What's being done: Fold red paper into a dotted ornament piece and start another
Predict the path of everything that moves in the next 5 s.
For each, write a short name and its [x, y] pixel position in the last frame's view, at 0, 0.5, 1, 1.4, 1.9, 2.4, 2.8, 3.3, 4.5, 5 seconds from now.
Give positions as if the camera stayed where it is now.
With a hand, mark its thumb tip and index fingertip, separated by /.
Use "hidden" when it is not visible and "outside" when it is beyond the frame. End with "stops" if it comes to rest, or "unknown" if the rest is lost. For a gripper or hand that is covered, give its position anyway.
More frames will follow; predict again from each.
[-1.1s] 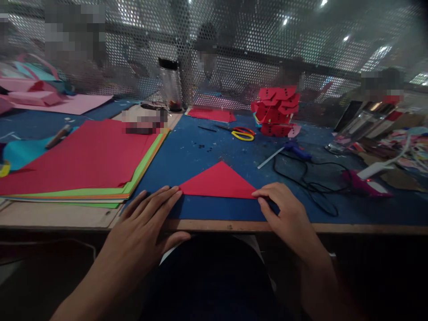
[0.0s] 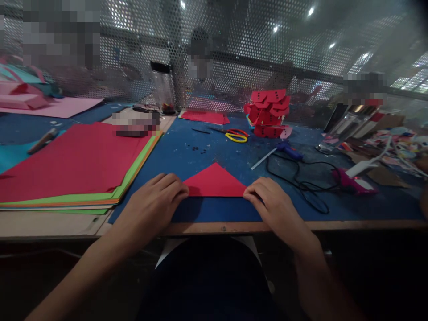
left hand: [188, 191]/[187, 194] [186, 191]/[185, 196] [187, 190]/[187, 194] [183, 195]/[188, 199] [199, 220]/[201, 196] [212, 234]/[206, 195] [217, 234]/[207, 196] [215, 233]/[213, 196] [216, 234]/[219, 197] [216, 234]/[219, 197]
right hand: [247, 194]/[247, 199] [248, 195]/[248, 200] [249, 192]/[249, 196] [252, 193]/[249, 195] [254, 193]/[251, 196] [257, 197]/[248, 197] [257, 197]/[249, 198] [257, 197]/[249, 198] [246, 197]/[239, 196] [234, 201]/[229, 196]

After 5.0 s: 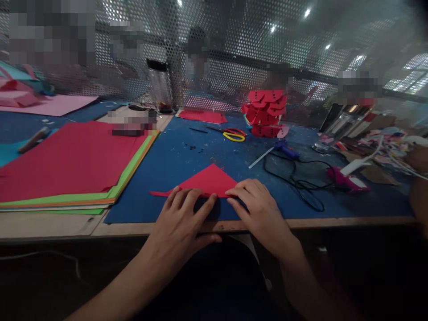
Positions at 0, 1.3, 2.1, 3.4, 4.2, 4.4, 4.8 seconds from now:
right hand: [231, 200]/[227, 194] [227, 200]/[220, 196] [222, 192]/[225, 195] [239, 193]/[240, 196] [251, 194]/[251, 196] [252, 194]/[252, 196] [258, 195]/[258, 197]

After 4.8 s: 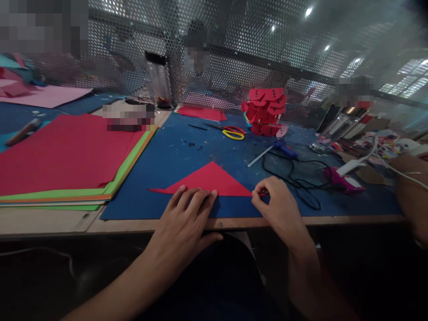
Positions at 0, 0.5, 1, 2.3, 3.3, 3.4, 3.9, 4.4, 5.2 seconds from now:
left hand: [217, 232]/[217, 193] [219, 231]/[217, 193] [217, 230]/[217, 193] [171, 231]/[167, 196] [183, 190]/[183, 193] [182, 189]/[181, 194] [183, 182]/[181, 187] [182, 186]/[189, 192] [215, 223]/[207, 190]
right hand: [256, 193]/[256, 195] [266, 193]/[267, 195] [231, 192]/[229, 192] [228, 194]/[226, 197] [226, 192]/[226, 196] [226, 191]/[226, 196] [225, 187]/[229, 192] [226, 187]/[231, 190] [233, 185]/[236, 189]

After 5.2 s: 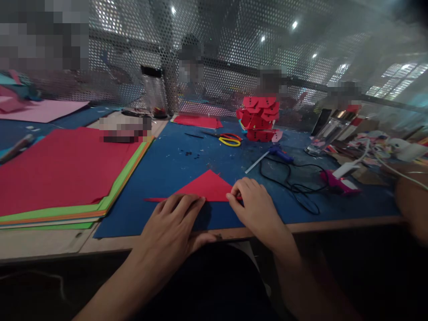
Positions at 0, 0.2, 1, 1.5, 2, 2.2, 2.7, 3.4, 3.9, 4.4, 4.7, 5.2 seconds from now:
left hand: [215, 234]/[206, 200] [215, 233]/[209, 200] [214, 232]/[207, 201] [215, 231]/[210, 200] [216, 231]/[210, 201] [216, 232]/[210, 201] [203, 231]/[197, 200] [186, 229]/[180, 200] [173, 208]/[177, 204] [175, 198]/[176, 200] [175, 196]/[175, 200] [175, 200]/[174, 206]
right hand: [232, 193]/[235, 197] [235, 193]/[238, 198] [246, 194]/[244, 192] [264, 194]/[260, 192] [217, 200]/[214, 201] [218, 201]/[215, 203] [218, 201]/[215, 202] [219, 201]/[216, 203] [221, 198]/[219, 202] [220, 197]/[220, 201] [221, 196]/[220, 201] [221, 199]/[220, 205]

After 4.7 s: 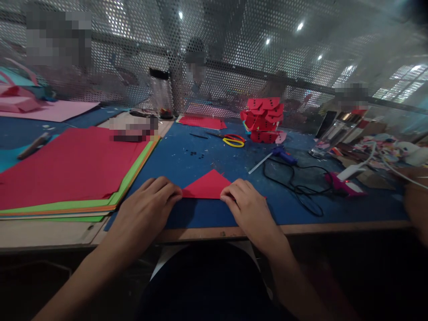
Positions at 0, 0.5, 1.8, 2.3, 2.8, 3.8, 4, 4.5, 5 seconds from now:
left hand: [181, 193]/[180, 198] [180, 198]/[178, 204] [190, 197]/[187, 202] stops

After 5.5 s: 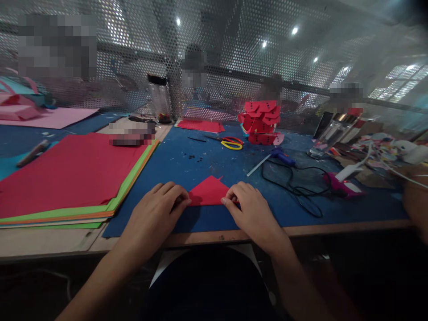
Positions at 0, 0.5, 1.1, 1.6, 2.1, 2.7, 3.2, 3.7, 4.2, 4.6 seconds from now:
right hand: [225, 199]/[228, 202] [226, 199]/[228, 202] [226, 199]/[229, 202] [230, 198]/[232, 203] [234, 198]/[237, 202] stops

